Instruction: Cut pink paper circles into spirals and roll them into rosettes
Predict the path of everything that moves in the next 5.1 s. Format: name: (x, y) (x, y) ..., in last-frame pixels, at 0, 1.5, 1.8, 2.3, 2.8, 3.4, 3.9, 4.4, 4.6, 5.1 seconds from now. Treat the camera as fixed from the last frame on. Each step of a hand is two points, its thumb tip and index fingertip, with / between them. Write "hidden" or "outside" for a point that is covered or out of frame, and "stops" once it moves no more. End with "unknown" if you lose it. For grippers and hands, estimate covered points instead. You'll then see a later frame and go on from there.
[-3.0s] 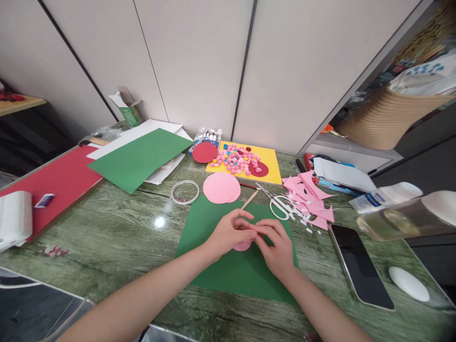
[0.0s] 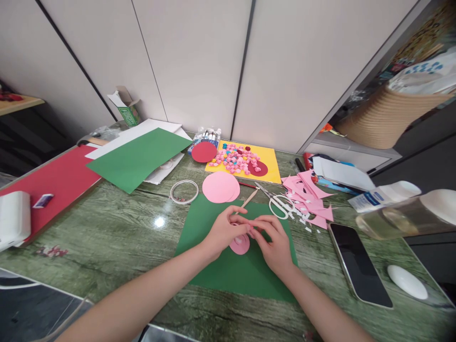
left hand: (253, 228)/(246, 214) (251, 232)/(249, 218) (253, 233)/(250, 219) (258, 235)/(251, 222) (253, 230)/(249, 219) (260, 235)/(252, 223) (250, 233)/(249, 219) (254, 234)/(251, 222) (255, 237)/(252, 223) (250, 231)/(248, 218)
right hand: (255, 229)/(249, 225) (254, 231)/(246, 225) (253, 230)/(251, 230) (253, 233)/(254, 234) (254, 229)/(247, 225) (254, 231)/(256, 236) (252, 233)/(243, 226) (252, 231)/(254, 235) (252, 231)/(256, 236) (253, 231)/(244, 224)

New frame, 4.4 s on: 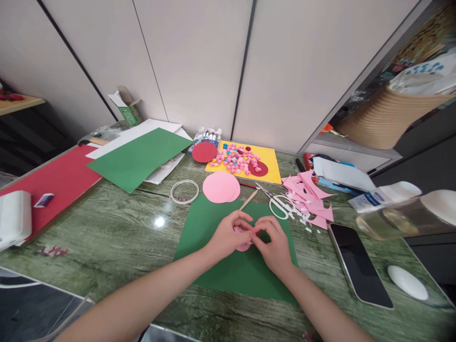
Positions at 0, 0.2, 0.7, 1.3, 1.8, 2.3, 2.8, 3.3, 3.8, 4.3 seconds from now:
pink paper spiral: (244, 242) (244, 243) (240, 242) (243, 241) (241, 240) (243, 242) (241, 242) (243, 239) (247, 241) (246, 229)
right hand: (253, 231)/(254, 235) (252, 231)/(256, 236) (253, 231)/(245, 225) (252, 232)/(256, 236) (254, 231)/(245, 224) (252, 232)/(253, 235) (253, 232)/(250, 230) (253, 231)/(247, 228) (255, 235)/(257, 240) (253, 231)/(245, 225)

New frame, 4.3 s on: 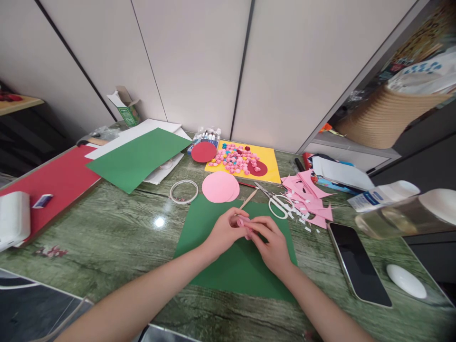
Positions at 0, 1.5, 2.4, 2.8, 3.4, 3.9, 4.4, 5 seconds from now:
pink paper spiral: (245, 229) (248, 229) (246, 224) (242, 234) (235, 221) (238, 212) (247, 210) (238, 210)
left hand: (252, 230)/(248, 219) (253, 229)/(247, 218) (251, 226)/(245, 216) (243, 223)/(247, 216) (240, 210)/(241, 210) (236, 205)/(239, 204) (246, 214)/(247, 209) (235, 204)/(236, 203)
right hand: (252, 231)/(245, 225) (253, 230)/(247, 225) (256, 227)/(250, 222) (255, 226)/(249, 223) (250, 231)/(244, 228) (255, 229)/(250, 224) (257, 226)/(252, 222) (265, 223)/(262, 218)

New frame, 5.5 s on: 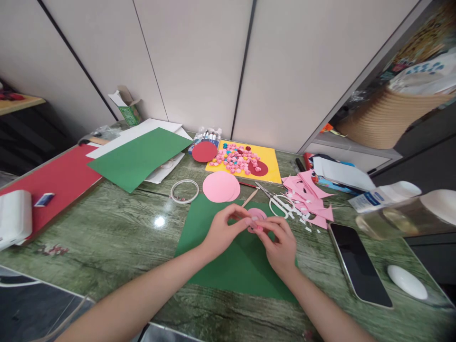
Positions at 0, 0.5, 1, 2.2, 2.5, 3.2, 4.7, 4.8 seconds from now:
pink paper spiral: (256, 220) (255, 223) (247, 227) (246, 227) (246, 224) (247, 226) (244, 230) (245, 230)
left hand: (251, 219)/(251, 218) (260, 236)/(258, 226) (257, 230)/(253, 221) (254, 231)/(249, 217) (251, 239)/(252, 222) (257, 239)/(254, 223) (255, 235)/(253, 220) (255, 234)/(253, 219)
right hand: (259, 227)/(256, 225) (253, 232)/(254, 235) (253, 231)/(252, 230) (252, 230)/(247, 225) (248, 234)/(244, 233) (249, 233)/(252, 234) (250, 233)/(242, 227) (252, 232)/(245, 227)

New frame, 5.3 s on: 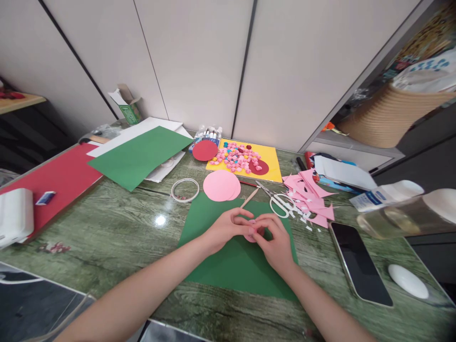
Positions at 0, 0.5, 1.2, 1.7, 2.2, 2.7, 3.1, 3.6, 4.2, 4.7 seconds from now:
pink paper spiral: (251, 232) (246, 230) (246, 228) (246, 234) (249, 224) (244, 224) (250, 224) stops
right hand: (253, 229)/(253, 231) (254, 227)/(248, 222) (251, 229)/(246, 226) (253, 229)/(245, 223) (252, 229)/(252, 231) (250, 231)/(243, 225) (254, 228)/(250, 225) (252, 229)/(251, 228) (254, 227)/(248, 222) (253, 228)/(251, 226)

